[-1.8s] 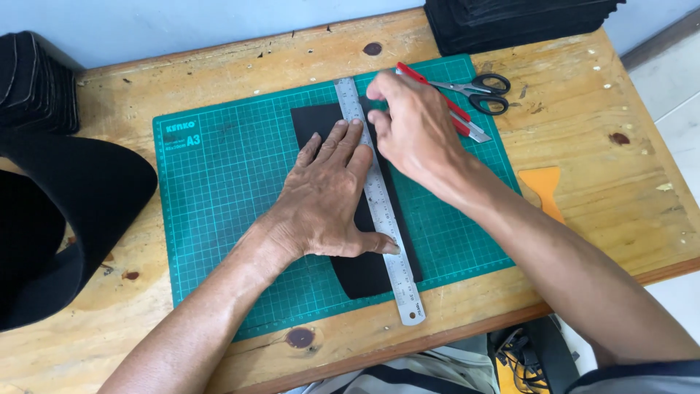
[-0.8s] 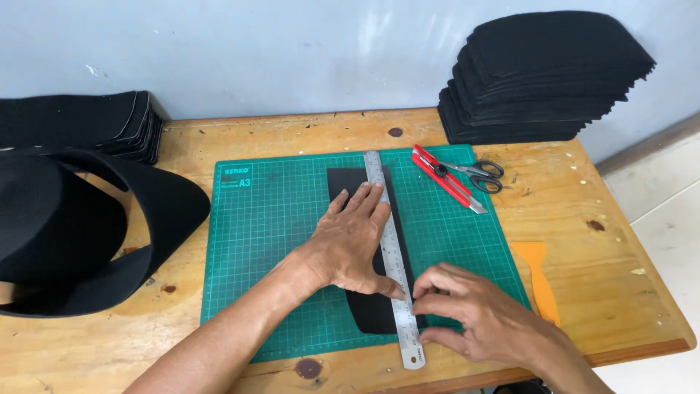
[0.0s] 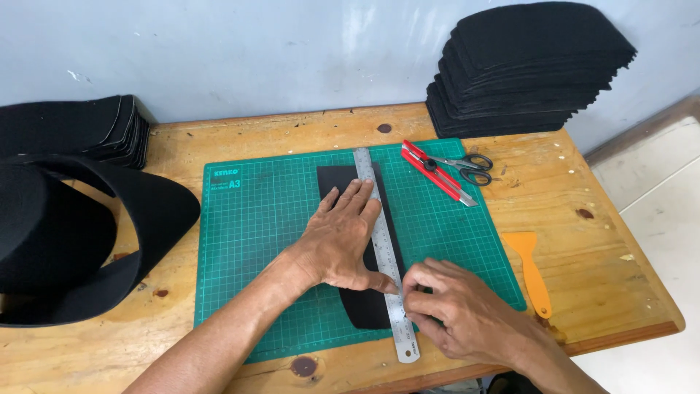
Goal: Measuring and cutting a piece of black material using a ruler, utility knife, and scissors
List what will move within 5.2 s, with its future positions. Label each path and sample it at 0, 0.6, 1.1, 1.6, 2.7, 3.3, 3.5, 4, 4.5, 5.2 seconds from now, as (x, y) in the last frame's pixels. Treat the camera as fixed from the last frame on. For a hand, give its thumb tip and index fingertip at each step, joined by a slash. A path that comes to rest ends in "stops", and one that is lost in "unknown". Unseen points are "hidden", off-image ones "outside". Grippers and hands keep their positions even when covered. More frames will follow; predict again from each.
red utility knife: (436, 173) (436, 173) (436, 173) (436, 173) (458, 179) (422, 190) (417, 184) (413, 184) (412, 183) (405, 193)
right hand: (405, 309)/(417, 318) (406, 307)/(419, 318) (393, 235)/(386, 238) (375, 173)/(372, 164) (417, 182)/(421, 168) (391, 189)/(395, 169) (389, 181)/(391, 162) (385, 181)/(387, 162) (385, 181)/(387, 161) (382, 188)/(385, 168)

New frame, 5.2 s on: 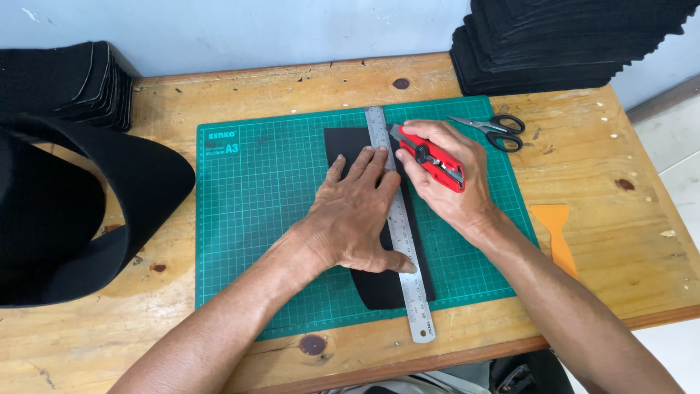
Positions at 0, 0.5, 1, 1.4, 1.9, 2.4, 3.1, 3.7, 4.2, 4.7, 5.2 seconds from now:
red utility knife: (430, 159) (431, 158) (429, 159) (425, 161) (420, 164) (427, 170) (435, 195) (444, 222) (455, 262) (465, 308) (474, 348)
left hand: (417, 269)/(394, 186) (417, 270)/(393, 188) (417, 270)/(393, 188) (417, 270)/(393, 187) (416, 269)/(394, 183) (416, 270)/(394, 183) (415, 270)/(393, 191) (416, 270)/(392, 189) (415, 270)/(392, 188) (411, 273)/(396, 174) (411, 275)/(394, 172)
right hand: (398, 152)/(403, 128) (399, 150)/(404, 127) (397, 152)/(400, 126) (395, 153)/(397, 128) (395, 154)/(394, 134) (399, 162)/(403, 142) (404, 188)/(407, 165) (410, 216)/(415, 190) (418, 248)/(422, 225) (427, 284)/(429, 265) (434, 320)/(438, 301)

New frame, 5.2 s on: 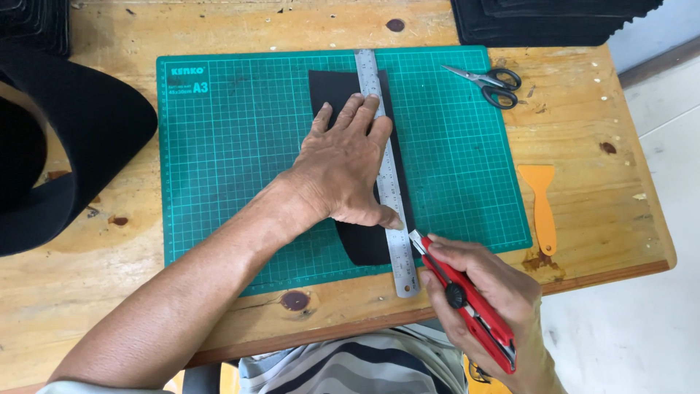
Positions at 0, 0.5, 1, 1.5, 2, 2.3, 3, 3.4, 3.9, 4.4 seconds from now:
red utility knife: (464, 300) (477, 331) (464, 104) (447, 95) (437, 101) (421, 108) (435, 166) (449, 232) (466, 313) (518, 260)
right hand: (424, 273)/(430, 255) (436, 291)/(435, 281) (419, 91)/(431, 70) (403, 87)/(414, 67) (398, 91)/(407, 71) (389, 96)/(394, 73) (402, 150)/(404, 129) (414, 210)/(416, 187) (423, 272)/(424, 257) (457, 232)/(475, 201)

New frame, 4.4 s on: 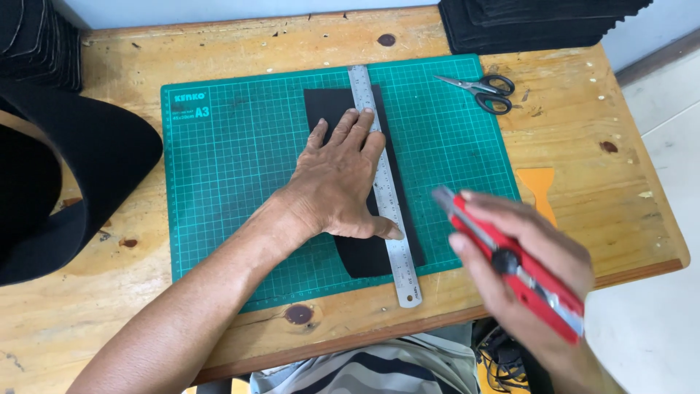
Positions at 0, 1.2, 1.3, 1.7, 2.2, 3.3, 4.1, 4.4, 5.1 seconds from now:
red utility knife: (512, 266) (422, 110) (415, 115) (411, 132) (430, 195) (536, 288) (385, 80) (381, 80) (378, 77)
left hand: (398, 240)/(378, 146) (400, 242)/(379, 149) (401, 241)/(382, 144) (401, 241)/(385, 131) (401, 241)/(380, 145) (400, 241)/(378, 143) (400, 242)/(380, 146) (398, 242)/(382, 147) (396, 244)/(383, 137)
right hand: (451, 240)/(466, 209) (384, 103)/(393, 82) (380, 109)/(388, 84) (383, 121)/(383, 100) (398, 179)/(399, 155) (469, 254)/(473, 239) (386, 103)/(395, 106) (384, 101)/(393, 105) (384, 102)/(397, 88)

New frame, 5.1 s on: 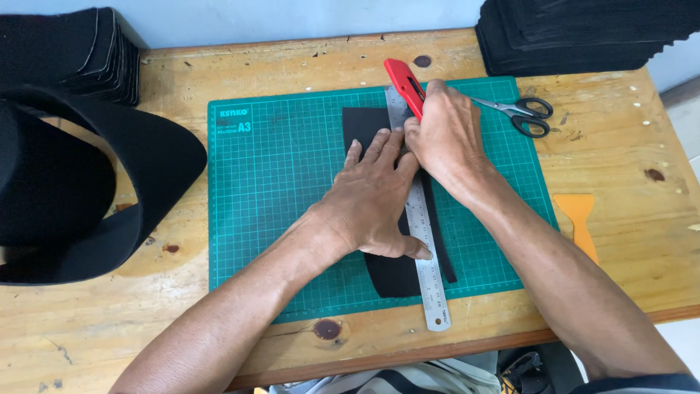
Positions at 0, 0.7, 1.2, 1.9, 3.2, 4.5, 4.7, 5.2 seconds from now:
black rectangular material piece: (384, 200) (384, 200) (384, 200) (384, 200) (343, 141) (345, 152) stops
steel ruler: (416, 202) (417, 202) (415, 202) (416, 204) (460, 173) stops
red utility knife: (413, 96) (420, 93) (501, 107) outside (497, 152) (497, 147) (508, 155) (508, 155)
thin black material strip: (431, 204) (432, 204) (472, 195) (626, 270) hidden hidden hidden hidden
left hand: (426, 263)/(417, 155) (429, 262)/(411, 166) (427, 263)/(411, 163) (426, 247)/(408, 154) (309, 86)/(283, 40) (329, 112)/(309, 62) (320, 110)/(306, 65) (333, 117)/(302, 68)
right hand: (418, 121)/(431, 107) (423, 117)/(436, 99) (506, 129)/(516, 118) (675, 251)/outside (491, 160)/(503, 132) (488, 149)/(479, 142) (539, 135)/(538, 122) (588, 191)/(611, 181)

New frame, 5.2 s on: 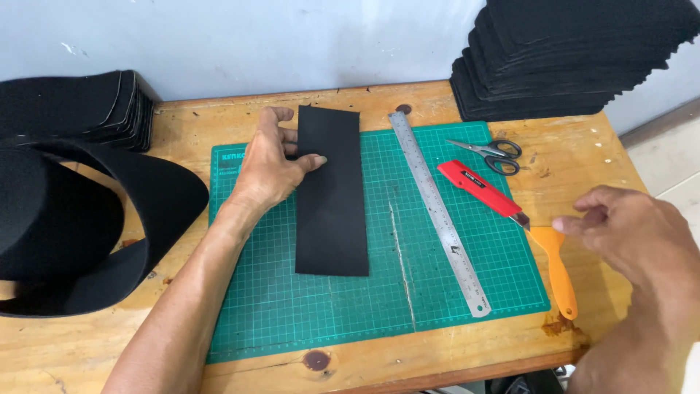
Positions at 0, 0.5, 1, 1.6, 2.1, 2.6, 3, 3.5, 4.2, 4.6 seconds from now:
black rectangular material piece: (330, 192) (330, 188) (325, 171) (327, 159) (327, 154) (325, 152) (323, 149) (312, 99) (327, 132) (328, 137)
orange plastic scraper: (557, 268) (589, 276) (587, 272) (586, 270) stops
left hand: (321, 160)/(293, 118) (313, 158)/(292, 118) (306, 128)/(300, 118) (298, 112)/(286, 107) (295, 111)/(282, 105) (292, 110)/(281, 103) (289, 109)/(275, 103) (254, 81)/(240, 84) (276, 87)/(236, 98) (284, 90)/(263, 100)
right hand: (555, 224)/(577, 213) (589, 283)/(594, 263) (583, 280)/(588, 268) (584, 277)/(589, 267) (585, 276)/(589, 266) (585, 277)/(589, 268) (584, 276)/(587, 266) (584, 275)/(589, 264) (581, 275)/(585, 268) (579, 274)/(586, 269)

